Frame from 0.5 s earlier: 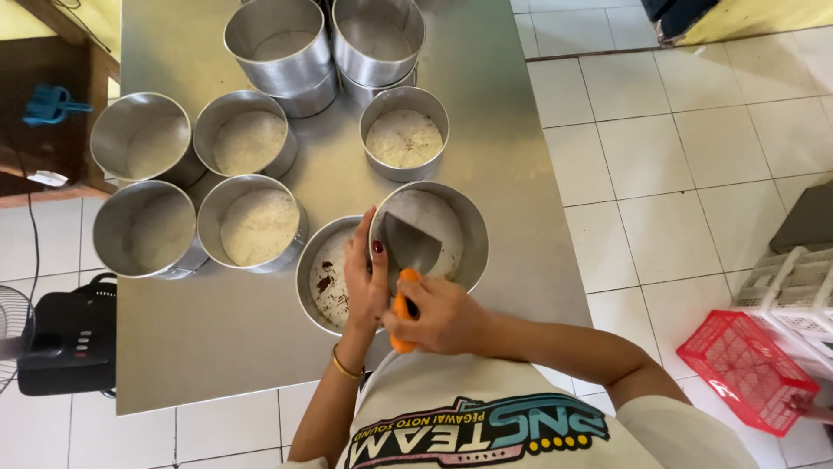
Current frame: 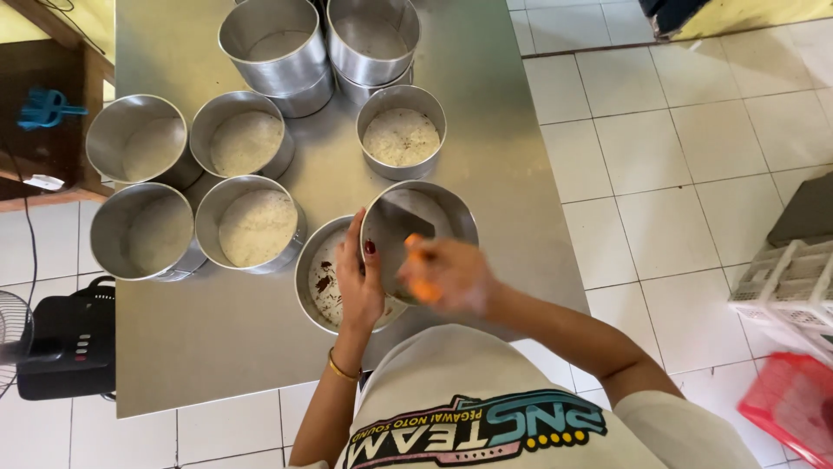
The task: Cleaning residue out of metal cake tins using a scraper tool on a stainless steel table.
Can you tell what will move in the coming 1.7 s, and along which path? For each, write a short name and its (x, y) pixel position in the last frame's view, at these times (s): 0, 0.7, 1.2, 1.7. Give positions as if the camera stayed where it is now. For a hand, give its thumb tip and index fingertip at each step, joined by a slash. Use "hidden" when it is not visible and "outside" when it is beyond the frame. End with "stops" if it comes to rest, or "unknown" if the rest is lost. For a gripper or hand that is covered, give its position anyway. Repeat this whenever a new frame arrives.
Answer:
round metal cake tin: (419, 240) (401, 298) (405, 299) (410, 300)
orange-handled metal scraper: (413, 245) (440, 247) (454, 246) (467, 272)
left hand: (371, 245)/(359, 210) (370, 257)/(379, 234) (383, 259)/(387, 234) (397, 252)/(397, 233)
right hand: (411, 288)/(404, 273) (465, 255)/(456, 237) (478, 264)/(475, 245) (519, 278)/(466, 263)

